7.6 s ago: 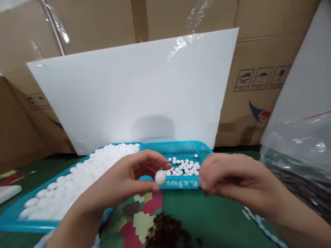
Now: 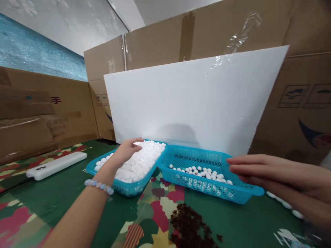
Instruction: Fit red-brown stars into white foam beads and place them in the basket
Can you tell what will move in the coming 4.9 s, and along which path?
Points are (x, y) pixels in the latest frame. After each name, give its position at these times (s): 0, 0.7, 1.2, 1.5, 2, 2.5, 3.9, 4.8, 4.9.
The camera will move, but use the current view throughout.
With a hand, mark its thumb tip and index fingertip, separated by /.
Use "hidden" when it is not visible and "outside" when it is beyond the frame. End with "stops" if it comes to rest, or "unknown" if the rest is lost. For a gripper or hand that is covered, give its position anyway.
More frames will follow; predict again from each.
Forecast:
white foam bead: hidden (189, 159) (194, 169) (195, 171) (195, 172) (196, 174) (197, 187) (200, 193) (199, 192)
red-brown star: hidden hidden (199, 164) (202, 167) (208, 174) (204, 177) (206, 188) hidden hidden
left hand: (144, 146)/(144, 142) (187, 161)/(185, 148) (195, 176)/(195, 167) (199, 176)/(193, 162) (198, 183)/(195, 165) (203, 189)/(199, 170) (205, 204)/(200, 191) (215, 206)/(197, 199) (215, 209)/(199, 203)
right hand: (241, 174)/(225, 175) (203, 175)/(206, 174) (205, 176)/(198, 173) (210, 177)/(213, 180) (207, 179)/(215, 182) (205, 181)/(212, 189) (201, 185)/(213, 202) (198, 184)/(215, 205) (199, 182)/(216, 205)

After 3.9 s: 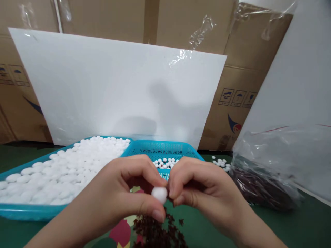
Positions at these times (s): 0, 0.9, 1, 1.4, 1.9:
white foam bead: (159, 195) (162, 202) (161, 202) (164, 200) (166, 185)
left hand: (168, 216)/(163, 200) (179, 217)/(159, 212) (179, 220)/(161, 216) (184, 212)/(167, 218) (165, 198)/(168, 178)
right hand: (163, 193)/(177, 211) (160, 190)/(179, 213) (162, 188)/(180, 213) (167, 185)/(182, 216) (169, 198)/(188, 187)

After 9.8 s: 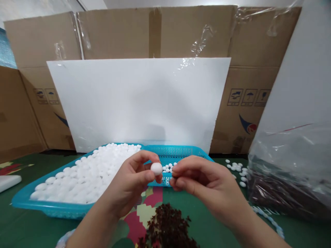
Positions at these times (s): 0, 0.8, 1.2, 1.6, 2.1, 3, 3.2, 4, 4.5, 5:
white foam bead: (156, 168) (168, 169) (168, 171) (170, 173) (171, 174) (177, 180) (178, 181) (174, 174) (177, 174) (176, 181)
red-brown star: hidden (177, 177) (178, 180) (180, 179) (182, 179) (185, 184) (186, 183) hidden hidden hidden
left hand: (159, 173)/(157, 165) (171, 172)/(168, 165) (171, 173)/(169, 166) (172, 174)/(170, 168) (174, 175)/(172, 167) (181, 190)/(173, 190) (180, 190)/(173, 192) (172, 183)/(176, 174) (174, 179)/(179, 169) (176, 190)/(174, 191)
right hand: (175, 183)/(172, 180) (180, 181)/(186, 174) (180, 182)/(187, 171) (182, 179)/(188, 169) (183, 179)/(189, 166) (187, 176)/(204, 191) (187, 177)/(205, 188) (179, 179)/(179, 173) (182, 179)/(177, 175) (185, 188)/(177, 182)

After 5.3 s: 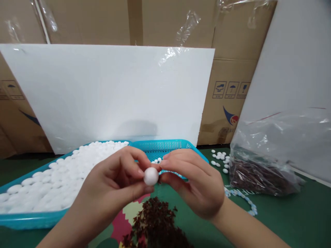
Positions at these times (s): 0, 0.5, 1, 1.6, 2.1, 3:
white foam bead: (151, 176) (146, 170) (145, 171) (148, 171) (152, 165) (155, 166)
red-brown star: (159, 173) (151, 163) (148, 165) hidden hidden (157, 158)
left hand: (149, 181)/(137, 186) (151, 174)/(148, 171) (148, 171)/(142, 169) (144, 173)/(145, 172) (146, 171)/(147, 164) (150, 171)/(143, 159)
right hand: (161, 175)/(156, 170) (160, 163)/(147, 165) (161, 168)/(141, 165) (147, 181)/(146, 162) (152, 172)/(148, 158) (158, 171)/(153, 161)

